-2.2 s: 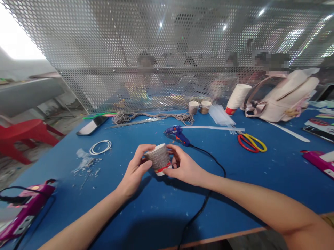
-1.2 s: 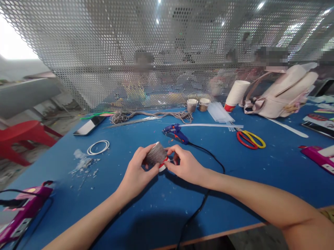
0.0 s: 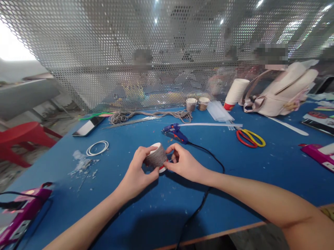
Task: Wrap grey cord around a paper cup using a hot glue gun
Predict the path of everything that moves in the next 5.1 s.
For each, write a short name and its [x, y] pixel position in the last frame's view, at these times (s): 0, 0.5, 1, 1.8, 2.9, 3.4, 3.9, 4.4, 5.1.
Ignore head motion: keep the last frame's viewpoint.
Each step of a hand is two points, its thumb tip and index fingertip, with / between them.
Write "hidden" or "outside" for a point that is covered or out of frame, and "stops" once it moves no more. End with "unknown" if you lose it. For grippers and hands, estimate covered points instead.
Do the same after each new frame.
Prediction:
paper cup wrapped in grey cord: [157, 156] [156, 156] [156, 157] [153, 151] [149, 146] [151, 148] [149, 147] [144, 142] [145, 143]
blue hot glue gun: [175, 133] [175, 133] [175, 133] [175, 133] [174, 129] [172, 128] [171, 129] [173, 126] [172, 125]
strand of grey cord: hidden hidden hidden hidden [158, 191] [158, 190] [157, 191] [156, 189] [155, 184]
left hand: [156, 166]/[158, 150] [157, 164]/[157, 150] [157, 163]/[157, 149] [153, 160]/[148, 145] [150, 153]/[145, 139] [153, 155]/[149, 141] [151, 154]/[146, 141] [147, 148]/[140, 137] [148, 147]/[140, 136]
right hand: [164, 166]/[168, 156] [163, 164]/[167, 159] [165, 161]/[166, 159] [163, 172]/[162, 173] [174, 135]/[178, 129] [170, 134]/[172, 134] [171, 134]/[169, 131] [171, 130]/[170, 127] [170, 128]/[170, 128]

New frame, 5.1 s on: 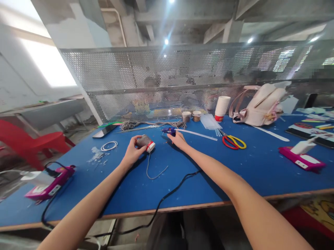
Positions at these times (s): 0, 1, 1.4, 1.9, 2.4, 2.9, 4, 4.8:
paper cup wrapped in grey cord: [146, 143] [155, 139] stops
blue hot glue gun: [170, 132] [177, 144] [173, 150] [173, 150] [173, 152] [173, 152] [175, 150] [177, 149]
left hand: [147, 146]/[142, 138] [157, 145]/[153, 134] [157, 146]/[151, 135] [157, 147]/[152, 135] [157, 147]/[153, 136] stops
right hand: [168, 134]/[168, 134] [173, 147]/[177, 150] [170, 153]/[173, 154] [170, 153]/[173, 155] [170, 155]/[173, 157] [170, 155]/[173, 157] [172, 154]/[175, 157] [173, 153]/[178, 157]

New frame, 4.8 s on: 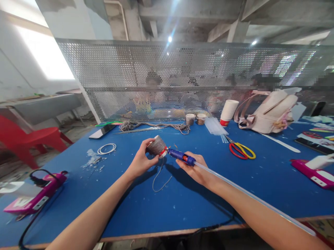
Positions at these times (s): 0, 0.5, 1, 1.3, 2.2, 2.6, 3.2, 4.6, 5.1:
paper cup wrapped in grey cord: [158, 147] [158, 147] [158, 147] [159, 147] [159, 147] [158, 148] [154, 145] [160, 152] [161, 157]
blue hot glue gun: [182, 157] [184, 154] [184, 154] [185, 151] [180, 161] [183, 156] [187, 137] [177, 141] [177, 141]
strand of grey cord: [155, 190] [155, 190] [155, 191] [155, 190] [155, 190] [155, 190] hidden [173, 189] [177, 189]
left hand: [158, 155]/[155, 141] [158, 156]/[155, 141] [159, 156]/[155, 142] [158, 156]/[155, 142] [160, 156]/[156, 142] [160, 156]/[155, 142] [155, 153]/[150, 139] [160, 159]/[157, 144] [163, 165]/[162, 150]
right hand: [178, 161]/[182, 166] [179, 158]/[183, 163] [180, 158]/[183, 163] [181, 156]/[184, 163] [176, 164]/[181, 169] [178, 161]/[183, 165] [182, 139]/[184, 144] [163, 165]/[168, 163] [170, 168]/[169, 165]

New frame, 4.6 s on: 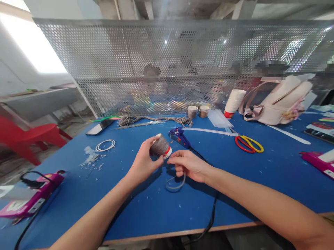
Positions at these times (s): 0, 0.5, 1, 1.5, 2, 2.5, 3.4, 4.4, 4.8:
paper cup wrapped in grey cord: [162, 147] [163, 153] [163, 155] [163, 156] [163, 155] [162, 154] [160, 153] [165, 148] [163, 149]
strand of grey cord: [177, 186] [181, 186] [181, 183] [180, 182] [180, 181] [180, 179] stops
left hand: [161, 155]/[159, 139] [165, 161]/[164, 145] [167, 163]/[166, 147] [167, 162]/[164, 147] [166, 160]/[163, 147] [164, 158]/[160, 145] [161, 158]/[155, 144] [161, 158]/[163, 142] [161, 158]/[161, 145]
right hand: [166, 162]/[171, 159] [173, 164]/[172, 161] [172, 160]/[173, 163] [173, 159]/[174, 162] [171, 159]/[173, 161] [171, 157]/[174, 160] [170, 155]/[174, 159] [167, 158]/[170, 148] [171, 154]/[169, 148]

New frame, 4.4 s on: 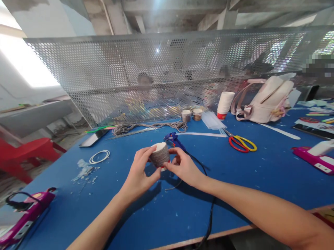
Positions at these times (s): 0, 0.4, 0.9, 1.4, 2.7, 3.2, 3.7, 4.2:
paper cup wrapped in grey cord: [160, 156] [158, 156] [156, 158] [156, 160] [160, 159] [156, 156] [151, 152] [152, 151]
strand of grey cord: [176, 186] [176, 186] [174, 184] [174, 183] [176, 181] [175, 182] [156, 196] [156, 196]
left hand: [156, 166]/[158, 149] [157, 165]/[156, 152] [156, 164]/[155, 151] [159, 167]/[156, 155] [158, 168]/[160, 148] [156, 163]/[153, 149] [151, 160]/[148, 143] [154, 159]/[147, 142]
right hand: [163, 165]/[166, 155] [166, 161]/[164, 154] [167, 163]/[165, 165] [166, 164]/[168, 167] [163, 165]/[169, 160] [166, 161]/[167, 161] [160, 231]/[160, 215] [183, 147]/[184, 144]

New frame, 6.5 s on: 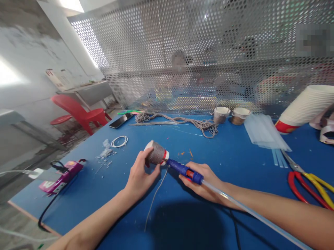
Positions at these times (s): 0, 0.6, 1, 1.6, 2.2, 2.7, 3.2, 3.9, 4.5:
paper cup wrapped in grey cord: [157, 153] [158, 155] [158, 156] [158, 157] [158, 157] [157, 156] [157, 155] [161, 156] [170, 156]
blue hot glue gun: [186, 172] [184, 177] [187, 174] [188, 172] [190, 165] [189, 168] [189, 167] [191, 142] [194, 148]
left hand: [156, 163]/[153, 148] [156, 165]/[154, 148] [156, 165]/[154, 147] [157, 167]/[155, 148] [155, 167]/[153, 148] [154, 166]/[151, 149] [154, 166]/[150, 150] [158, 167]/[156, 148] [168, 165]/[166, 145]
right hand: [181, 177]/[186, 179] [183, 182]/[185, 181] [183, 179]/[189, 181] [183, 177]/[190, 179] [185, 172]/[193, 177] [184, 172]/[193, 177] [184, 174]/[193, 177] [186, 147]/[190, 148] [198, 179]/[200, 171]

